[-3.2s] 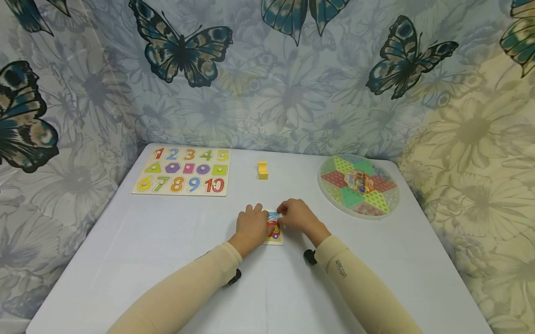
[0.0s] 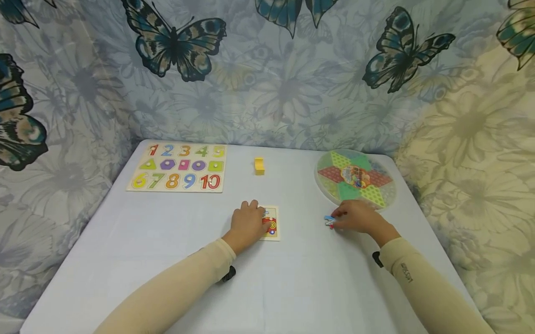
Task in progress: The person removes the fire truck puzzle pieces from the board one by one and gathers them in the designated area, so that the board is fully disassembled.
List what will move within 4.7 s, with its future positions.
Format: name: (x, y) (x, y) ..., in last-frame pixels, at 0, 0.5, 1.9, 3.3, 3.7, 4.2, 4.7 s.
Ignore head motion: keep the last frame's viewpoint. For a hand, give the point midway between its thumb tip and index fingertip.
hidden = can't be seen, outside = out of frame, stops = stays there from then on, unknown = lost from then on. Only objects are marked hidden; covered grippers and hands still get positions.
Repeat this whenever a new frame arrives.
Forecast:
blue and green puzzle edge piece: (267, 212) (267, 212) (259, 211) (310, 216) stops
left hand: (273, 220) (270, 223) (262, 219) (258, 225) stops
right hand: (339, 222) (344, 219) (274, 214) (326, 218) (293, 210) (261, 210) (262, 209)

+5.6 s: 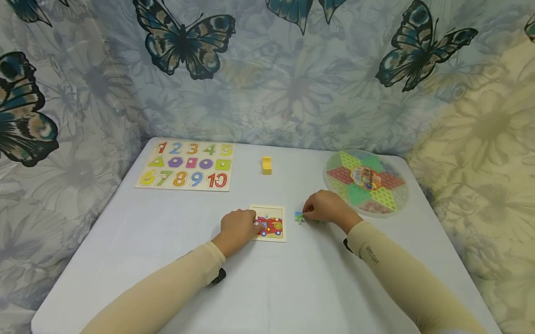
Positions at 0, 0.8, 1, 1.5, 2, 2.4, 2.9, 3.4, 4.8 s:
red puzzle piece with yellow hose reel: (278, 225) (277, 225) (277, 224) (278, 222) (315, 231) (344, 239) stops
red puzzle center piece: (267, 224) (267, 224) (267, 224) (267, 224) (267, 224) (267, 224) (267, 224) (265, 223) (324, 242)
left hand: (265, 230) (278, 231) (278, 232) (278, 232) (276, 230) (271, 232) (266, 233) stops
right hand: (312, 217) (288, 225) (289, 225) (289, 224) (331, 231) (357, 241) (333, 232) (277, 220) (336, 241)

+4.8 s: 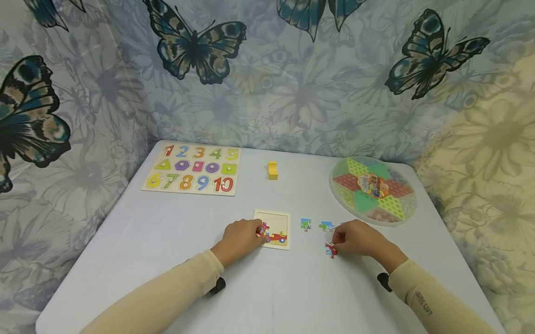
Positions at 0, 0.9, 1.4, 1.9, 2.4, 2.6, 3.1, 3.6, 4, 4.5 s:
puzzle piece with truck windshield: (263, 227) (262, 227) (262, 225) (303, 239) (308, 247) stops
puzzle corner piece with rear wheel: (282, 240) (282, 240) (282, 240) (282, 240) (282, 240) (282, 240) (282, 240) (283, 239) (283, 238) (344, 266)
right hand: (344, 248) (276, 229) (275, 228) (319, 240) (322, 249) (311, 246) (293, 242) (293, 242) (294, 242) (356, 269)

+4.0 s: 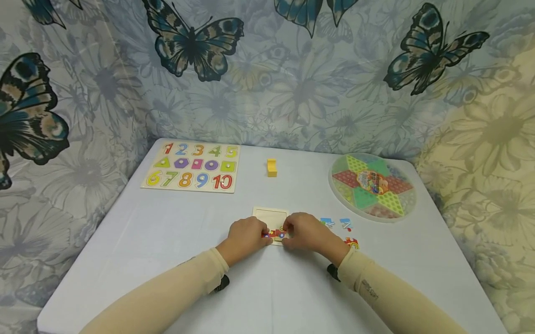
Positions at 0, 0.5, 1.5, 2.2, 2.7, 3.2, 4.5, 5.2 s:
puzzle corner piece with rear wheel: (282, 235) (342, 262) (359, 267) hidden hidden hidden hidden hidden
puzzle edge piece with front wheel: (272, 236) (272, 236) (272, 236) (265, 235) (266, 236) (294, 245) (329, 268) (329, 268)
left hand: (276, 241) (276, 240) (268, 236) (262, 238) (263, 237) (263, 236) (262, 228) (261, 230)
right hand: (293, 238) (355, 265) (349, 250) (285, 241) (283, 239) (312, 249) (296, 246) (269, 233)

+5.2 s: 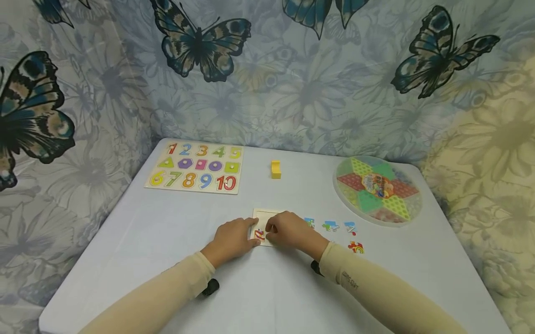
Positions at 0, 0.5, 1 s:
puzzle corner piece with red bumper: (261, 235) (265, 235) (311, 264)
right hand: (274, 235) (278, 236) (324, 262)

